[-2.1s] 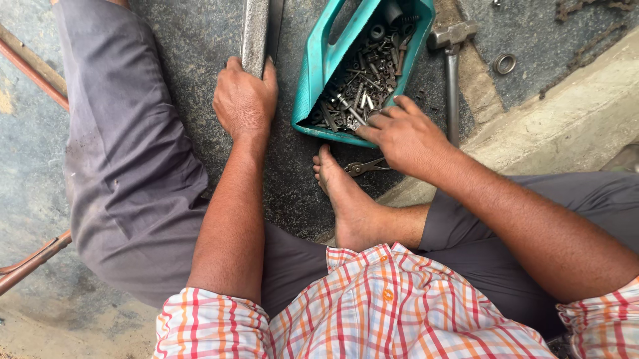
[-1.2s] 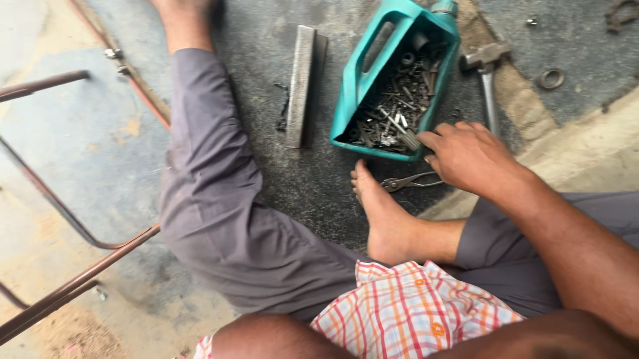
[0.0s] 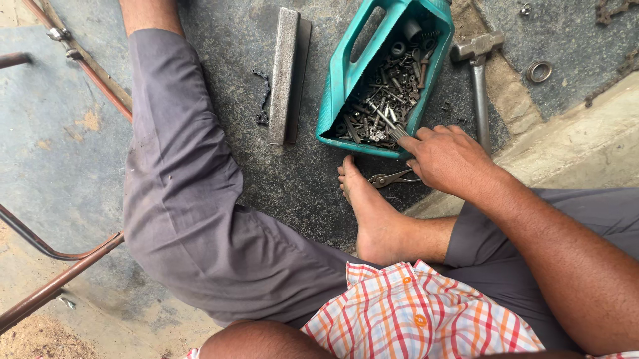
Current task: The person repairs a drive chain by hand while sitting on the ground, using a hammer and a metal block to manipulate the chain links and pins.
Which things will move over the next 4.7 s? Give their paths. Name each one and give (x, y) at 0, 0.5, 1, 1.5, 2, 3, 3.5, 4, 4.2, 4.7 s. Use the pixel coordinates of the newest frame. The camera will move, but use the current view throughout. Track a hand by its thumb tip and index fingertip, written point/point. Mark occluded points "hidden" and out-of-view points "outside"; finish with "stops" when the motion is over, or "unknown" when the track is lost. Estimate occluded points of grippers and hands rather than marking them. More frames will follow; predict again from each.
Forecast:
metal rail block: (288, 77) (288, 77) (293, 75) (295, 66) stops
left hand: (576, 282)/(531, 204) (444, 190)/(418, 169) (298, 84)/(274, 74) (303, 77)/(279, 83) (299, 77)/(279, 87) (302, 75)/(280, 84) stops
right hand: (412, 168)/(406, 144) (416, 139)/(416, 117) (410, 63)/(404, 53) (390, 145)/(384, 128) (383, 131)/(370, 99) (391, 93)/(404, 58) (397, 71)/(423, 37) (380, 98)/(393, 69) (402, 61)/(418, 28) (394, 124)/(402, 95)

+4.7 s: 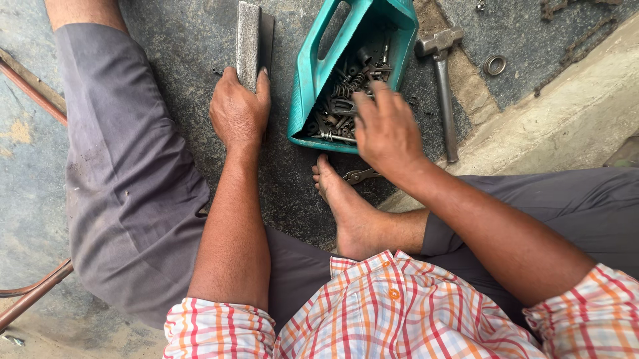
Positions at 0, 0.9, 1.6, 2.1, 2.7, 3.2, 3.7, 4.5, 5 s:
teal cut-open jug of metal parts: (351, 75) (349, 57) outside stops
metal rail block: (252, 62) (248, 63) (243, 63) (243, 65) (271, 98) stops
small chain link piece: hidden hidden hidden hidden hidden hidden hidden (373, 129) (387, 124)
left hand: (262, 74)/(241, 87) (258, 73)/(237, 85) (256, 75)/(233, 86) (255, 70)/(229, 77) (376, 98)/(368, 97) (376, 169)/(385, 161) (368, 144)/(366, 132) (368, 127)/(373, 124) (379, 119)/(383, 113)
right hand: (356, 119)/(360, 90) (407, 84)/(403, 77) (410, 10)/(408, 4) (445, 104)/(445, 92) (411, 117)/(410, 106) (412, 84)/(414, 71) (436, 20)/(448, 3) (429, 98)/(440, 84) (395, 127)/(392, 112)

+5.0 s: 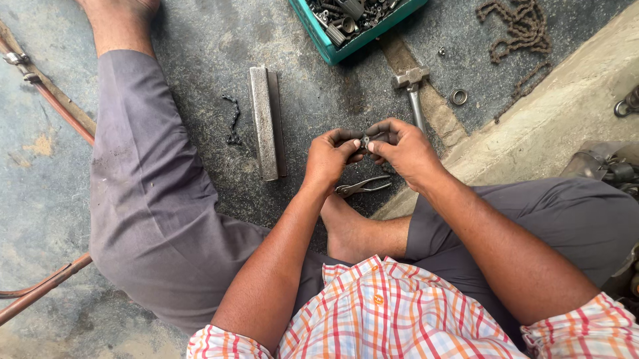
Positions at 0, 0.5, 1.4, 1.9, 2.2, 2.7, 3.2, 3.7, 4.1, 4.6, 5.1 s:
right hand: (371, 145)/(368, 134) (368, 146)/(367, 138) (367, 150)/(369, 137) (395, 135)/(403, 126) (393, 131)/(400, 124) (373, 138)/(376, 125) (375, 136)/(379, 129) (376, 139)/(377, 134) (373, 138)/(373, 134) (370, 146)/(370, 140) (370, 146)/(371, 142)

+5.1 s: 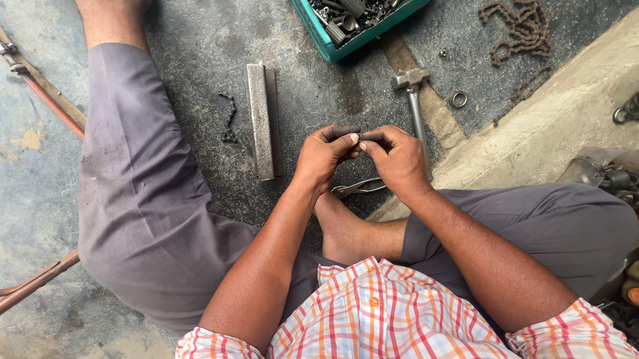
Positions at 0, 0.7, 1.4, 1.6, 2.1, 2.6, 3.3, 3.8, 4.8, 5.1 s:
steel pliers: (354, 188) (347, 188) (394, 145) (376, 148) (382, 148) (376, 152) (353, 181) (343, 193) stops
small chain link piece: (358, 140) (346, 127) (346, 134) (350, 141) (356, 144) (351, 148) (352, 139) (372, 148) (357, 148) (357, 150)
left hand: (354, 135)/(358, 130) (341, 125)/(341, 121) (341, 133)/(343, 129) (345, 136)/(345, 133) (350, 139)/(351, 137) (343, 143)/(345, 141) (351, 137)/(353, 129) (364, 146)/(362, 140) (353, 148)/(354, 140) (351, 148)/(352, 142)
right hand: (365, 144)/(365, 140) (355, 181)/(355, 177) (396, 168)/(395, 148) (405, 160)/(382, 134) (410, 150)/(386, 127) (403, 151)/(396, 139) (368, 192)/(375, 176) (375, 157)/(378, 139) (362, 155)/(365, 144) (361, 155)/(362, 143)

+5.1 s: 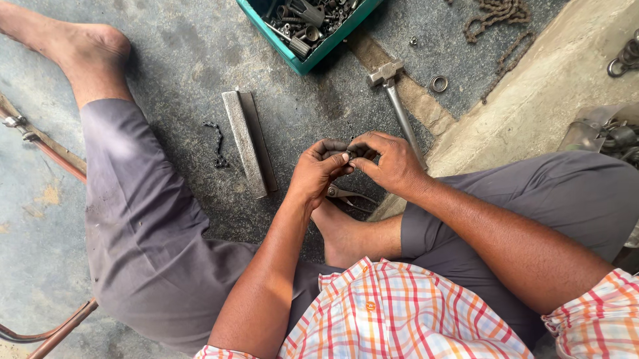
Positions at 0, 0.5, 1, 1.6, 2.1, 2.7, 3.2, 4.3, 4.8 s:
short rusty chain: (381, 168) (381, 168) (381, 168) (381, 168) (366, 161) (358, 140) (358, 122) (344, 117) (322, 126)
left hand: (346, 154)/(346, 147) (347, 153)/(343, 139) (351, 156)/(350, 143) (343, 150)/(342, 136) (316, 148)/(317, 145) (328, 163)/(341, 146) (336, 149)/(347, 139) (308, 134)/(313, 136) (319, 143)/(327, 138)
right hand: (355, 161)/(354, 148) (357, 158)/(357, 144) (358, 161)/(360, 152) (371, 139)/(367, 132) (373, 178)/(383, 153) (362, 131)/(355, 119) (369, 109)/(362, 88) (383, 89)/(379, 92) (345, 122)/(348, 112)

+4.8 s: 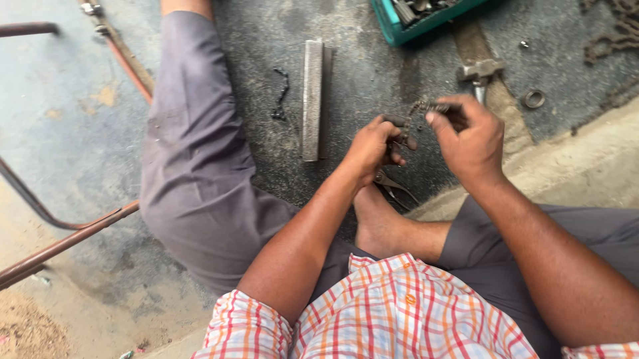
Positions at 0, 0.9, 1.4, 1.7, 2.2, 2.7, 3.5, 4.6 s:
metal rail block: (316, 101) (316, 101) (316, 101) (316, 101) (323, 93) (371, 89) (367, 95) (442, 94)
short black chain: (282, 95) (282, 70) (278, 58) (266, 71) hidden hidden hidden (514, 82)
left hand: (395, 126)/(403, 124) (289, 83)/(274, 79) (286, 70)/(270, 60) (283, 69)/(259, 60) (330, 97)/(299, 76) (377, 89)/(342, 71) (381, 81)/(340, 75) (507, 81)/(505, 67)
right hand: (437, 111)/(442, 102) (417, 133)/(420, 113) (441, 103)/(449, 94) (427, 112)/(439, 103) (458, 40)/(456, 39) (446, 31)/(448, 30) (437, 134)/(445, 115) (518, 92)/(506, 83)

